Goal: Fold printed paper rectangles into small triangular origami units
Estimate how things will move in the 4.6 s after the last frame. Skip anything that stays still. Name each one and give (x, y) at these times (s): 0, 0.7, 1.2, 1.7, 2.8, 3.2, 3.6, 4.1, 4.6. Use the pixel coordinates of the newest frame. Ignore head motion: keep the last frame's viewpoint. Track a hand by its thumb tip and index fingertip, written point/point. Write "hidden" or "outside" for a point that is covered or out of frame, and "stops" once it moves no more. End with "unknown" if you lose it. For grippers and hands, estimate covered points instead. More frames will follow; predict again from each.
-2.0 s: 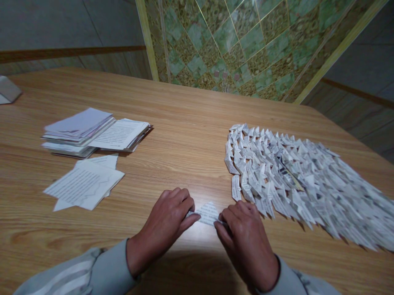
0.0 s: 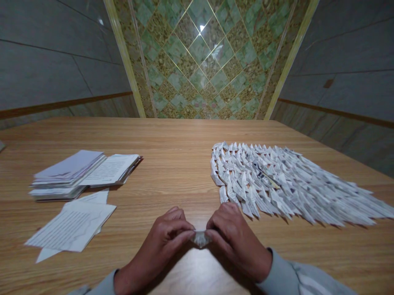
small folded printed paper: (200, 239) (200, 240) (199, 249) (195, 231) (197, 234) (194, 240) (194, 238) (194, 239) (193, 227)
left hand: (197, 230)/(196, 244) (186, 224)/(182, 238) (191, 232)/(185, 246) unknown
right hand: (205, 230)/(208, 236) (207, 225)/(216, 237) (203, 246)/(206, 249) (212, 228)/(209, 236) (200, 240)/(187, 214) (196, 245)/(184, 216) (196, 245)/(186, 213) (197, 245)/(186, 215) (203, 237)/(194, 217)

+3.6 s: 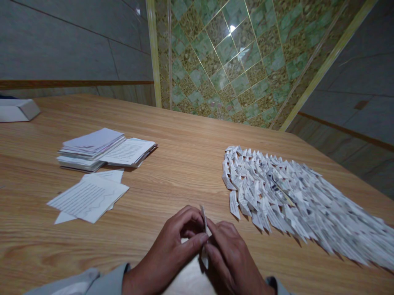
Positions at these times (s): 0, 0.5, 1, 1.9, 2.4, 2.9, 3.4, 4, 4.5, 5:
small folded printed paper: (205, 238) (205, 239) (203, 226) (209, 224) (205, 227) (200, 230) (201, 241) (205, 249) (203, 245) (202, 251)
left hand: (206, 234)/(206, 236) (206, 232)/(207, 236) (201, 233)/(203, 237) (201, 233)/(207, 211) (200, 238)/(207, 207) (200, 228)/(207, 213) (199, 238)/(207, 221) (198, 246)/(207, 207) (196, 238)/(205, 223) (195, 240)/(200, 241)
right hand: (206, 245)/(201, 210) (208, 245)/(200, 211) (211, 238)/(205, 216) (212, 233)/(206, 225) (211, 237)/(206, 235) (212, 239)/(203, 232) (210, 239)/(204, 237) (211, 236)/(206, 231) (209, 239)/(202, 241) (220, 228)/(208, 226)

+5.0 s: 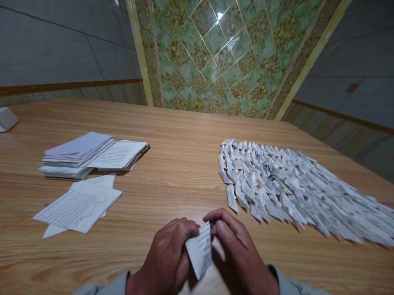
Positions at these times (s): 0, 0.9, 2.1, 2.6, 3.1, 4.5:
small folded printed paper: (200, 250) (202, 242) (211, 232) (207, 223) (210, 221) (204, 234)
left hand: (193, 239)/(197, 240) (203, 230)/(205, 241) (212, 237)/(202, 234) (206, 226)/(197, 232) (210, 230)/(198, 231) (199, 233)/(201, 230)
right hand: (217, 224)/(206, 224) (208, 226)/(210, 236) (218, 216)/(218, 224) (204, 233)/(203, 238) (210, 229)/(211, 215) (208, 230)/(212, 243)

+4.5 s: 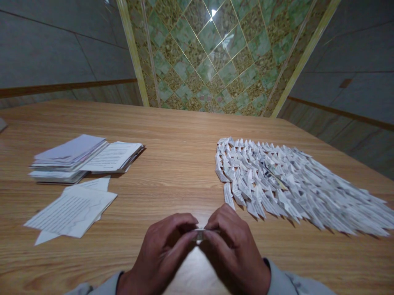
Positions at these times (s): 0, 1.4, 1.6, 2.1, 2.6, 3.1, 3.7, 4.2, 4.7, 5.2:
small folded printed paper: (200, 234) (205, 235) (205, 229) (203, 232) (202, 230) (200, 225) (196, 227) (200, 238) (196, 231) (194, 228)
left hand: (195, 233)/(197, 230) (201, 232)/(202, 238) (199, 234)/(200, 244) (196, 227)/(198, 232) (196, 223)/(198, 231) (193, 215)/(191, 219) (191, 218)/(187, 229) (197, 227)/(193, 227) (192, 222)/(196, 217) (187, 237)/(186, 238)
right hand: (204, 230)/(208, 242) (211, 221)/(213, 236) (205, 232)/(204, 225) (208, 227)/(208, 237) (208, 221)/(210, 232) (208, 223)/(213, 235) (203, 234)/(213, 245) (204, 224)/(209, 239) (198, 254)/(194, 232) (199, 240)/(198, 239)

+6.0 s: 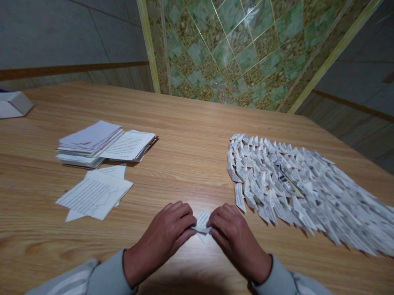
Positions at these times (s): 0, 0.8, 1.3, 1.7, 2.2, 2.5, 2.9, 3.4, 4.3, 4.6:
small folded printed paper: (203, 225) (204, 227) (204, 226) (203, 226) (203, 227) (204, 226) (204, 223) (207, 226) (211, 224) (211, 237)
left hand: (196, 227)/(194, 231) (195, 220)/(192, 225) (194, 220)/(191, 223) (194, 219)/(194, 221) (196, 221)/(197, 217) (199, 225)/(197, 221) (197, 222)/(194, 227) (201, 228)/(202, 208) (203, 226)/(198, 232) (204, 236)/(206, 215)
right hand: (207, 227)/(208, 231) (210, 217)/(210, 216) (210, 216)/(212, 219) (206, 221)/(209, 222) (210, 219)/(213, 222) (210, 218)/(213, 222) (208, 220)/(210, 219) (214, 217)/(219, 229) (217, 213)/(220, 230) (209, 222)/(217, 236)

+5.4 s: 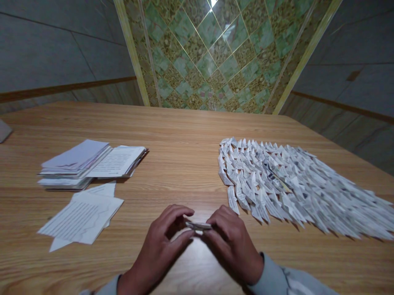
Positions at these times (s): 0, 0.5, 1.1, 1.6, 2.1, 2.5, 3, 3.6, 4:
left hand: (192, 230)/(191, 220) (194, 233)/(192, 240) (191, 229)/(188, 235) (189, 229)/(184, 234) (195, 234)/(195, 233) (194, 229)/(196, 233) (196, 233)/(196, 241) (192, 231)/(194, 233) (192, 232)/(193, 234)

